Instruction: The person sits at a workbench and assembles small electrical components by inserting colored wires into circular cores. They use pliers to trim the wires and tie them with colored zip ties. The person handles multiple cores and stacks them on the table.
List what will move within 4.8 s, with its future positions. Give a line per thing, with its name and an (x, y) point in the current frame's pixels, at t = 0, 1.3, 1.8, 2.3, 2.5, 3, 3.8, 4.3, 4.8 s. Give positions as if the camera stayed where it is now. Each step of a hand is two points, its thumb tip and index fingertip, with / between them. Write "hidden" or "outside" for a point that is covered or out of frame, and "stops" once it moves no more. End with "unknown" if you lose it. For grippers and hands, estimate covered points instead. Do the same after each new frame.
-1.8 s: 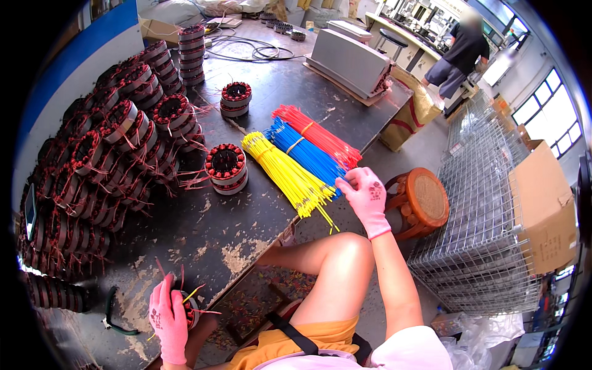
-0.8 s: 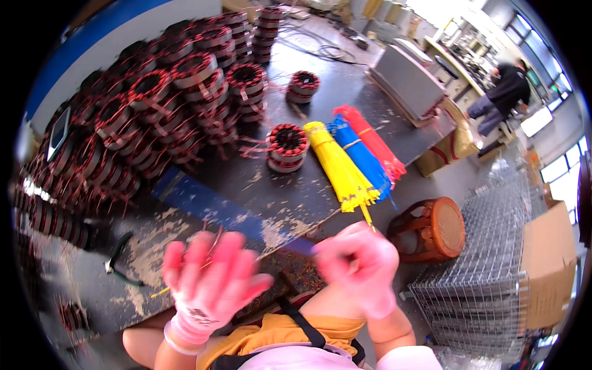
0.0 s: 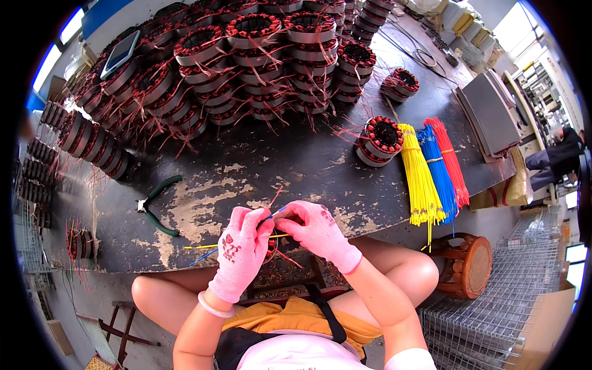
red-wound stator core with yellow lead: (262, 247) (248, 231) stops
single blue wire: (242, 234) (225, 233) stops
left hand: (264, 228)/(266, 213) (285, 234)/(284, 226) (288, 235)/(286, 229) (289, 237)/(287, 229) (289, 237)/(287, 231) (286, 237)/(288, 230) (288, 237)/(287, 230) (286, 239)/(285, 234) (284, 239)/(284, 233)
right hand: (279, 223)/(278, 217) (299, 236)/(301, 209) (299, 233)/(298, 233) (296, 232)/(298, 229) (301, 233)/(306, 227) (303, 238)/(302, 233) (304, 235)/(301, 242) (327, 224)/(328, 230) (298, 240)/(297, 239)

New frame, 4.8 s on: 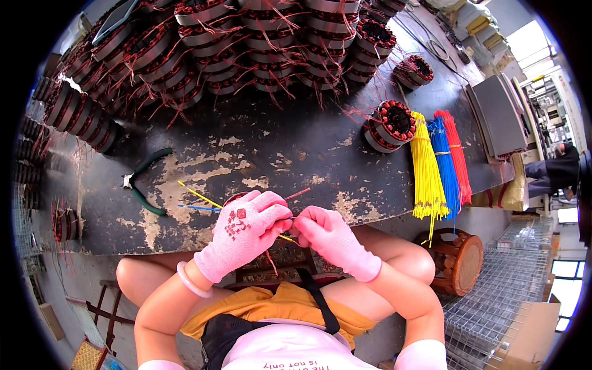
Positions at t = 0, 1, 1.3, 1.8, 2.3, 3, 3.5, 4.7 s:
red-wound stator core with yellow lead: (244, 213) (244, 213) (253, 221) (253, 218) (254, 219) (252, 221) hidden (252, 228)
single blue wire: (219, 211) (219, 209) (230, 210) (260, 212) (252, 210) (255, 208) hidden (215, 203)
single red wire: hidden hidden hidden hidden hidden hidden (464, 169) (235, 214)
left hand: (282, 223)/(284, 217) (284, 224)/(285, 216) (256, 213)/(267, 197) (255, 210)/(268, 193) (251, 208)/(263, 193) (249, 204)/(259, 189) unknown
right hand: (297, 225)/(296, 223) (301, 227)/(292, 214) (301, 227)/(280, 214) (444, 169)/(451, 157) (444, 151)/(444, 137) (438, 151)/(444, 137) (475, 196)/(474, 199) (295, 209)/(293, 201)

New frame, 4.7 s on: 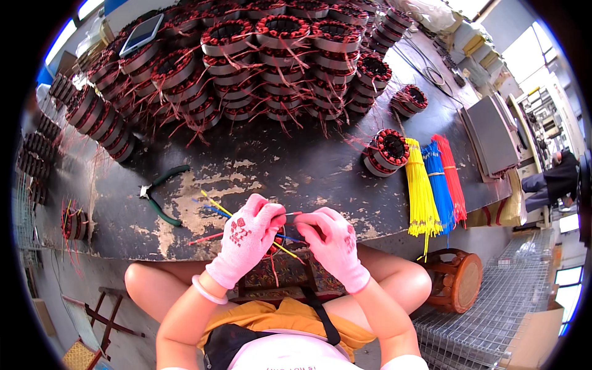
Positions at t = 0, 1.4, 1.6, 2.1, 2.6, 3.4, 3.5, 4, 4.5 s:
single blue wire: (228, 216) (238, 216) stops
single red wire: (246, 228) (234, 230) stops
left hand: (276, 220)/(280, 210) (293, 231)/(293, 224) (294, 232)/(293, 224) (296, 233)/(294, 226) stops
right hand: (300, 225)/(299, 218) (308, 234)/(303, 209) (304, 232)/(300, 221) (305, 229)/(307, 224) (305, 236)/(303, 226) (306, 233)/(311, 216) (305, 233)/(304, 224) (328, 250)/(336, 254) (305, 237)/(310, 231)

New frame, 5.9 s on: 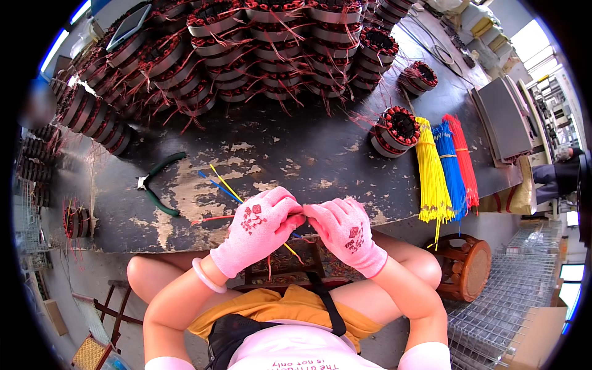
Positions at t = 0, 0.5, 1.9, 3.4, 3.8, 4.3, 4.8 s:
single blue wire: (238, 200) (274, 221) hidden hidden hidden hidden hidden
single red wire: (232, 216) (252, 215) hidden hidden hidden hidden hidden
green-handled cutting pliers: (153, 184) (153, 184) (222, 131) (236, 146) (192, 150) stops
left hand: (297, 220)/(296, 212) (266, 261)/(282, 204) (312, 216)/(304, 187) (312, 199)/(291, 197) (320, 204)/(302, 194) (312, 201)/(297, 185) (285, 200)/(272, 179)
right hand: (312, 222)/(306, 208) (320, 217)/(297, 206) (260, 113)/(236, 128) (289, 139)/(259, 144) (272, 144)/(228, 153) (285, 145)/(240, 142) (257, 100)/(209, 86)

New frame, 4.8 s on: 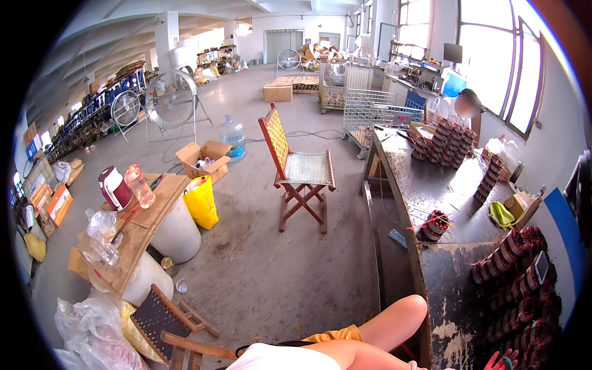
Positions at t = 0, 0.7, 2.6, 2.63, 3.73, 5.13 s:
green-handled cutting pliers: (505, 364) (509, 366) outside outside outside outside
right hand: outside/(518, 357) outside/(508, 356) outside outside outside outside

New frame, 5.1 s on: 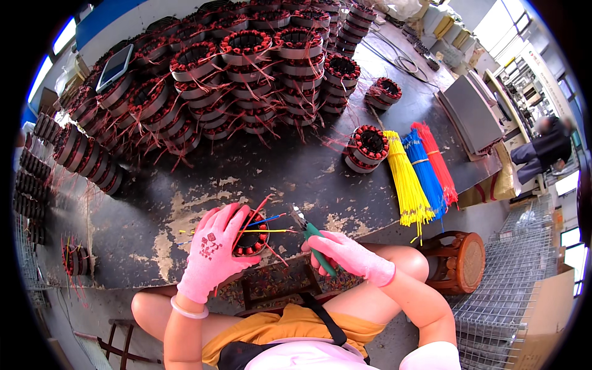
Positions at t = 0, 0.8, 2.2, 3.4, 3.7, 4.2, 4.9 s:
red-wound stator core with yellow lead: (246, 233) (241, 230) (235, 226) (68, 265) (69, 259) (67, 257) (67, 251)
single blue wire: (252, 225) (242, 219) (231, 213) (63, 258) (62, 253) (61, 252) hidden
single red wire: (242, 231) (235, 235) (231, 238) (71, 276) (68, 270) (67, 269) hidden
green-handled cutting pliers: (311, 234) (302, 231) (299, 238) (189, 207) stops
left hand: (254, 257)/(245, 207) (244, 258)/(230, 206) (252, 241)/(213, 206) (86, 275)/(56, 257) (77, 263)/(58, 250) (75, 262)/(59, 248) (69, 259)/(55, 243)
right hand: (310, 241)/(303, 250) (300, 234)/(296, 248) (298, 241)/(289, 255) (192, 227)/(189, 191) (212, 242)/(202, 217) (222, 254)/(211, 235) (241, 278)/(221, 262)

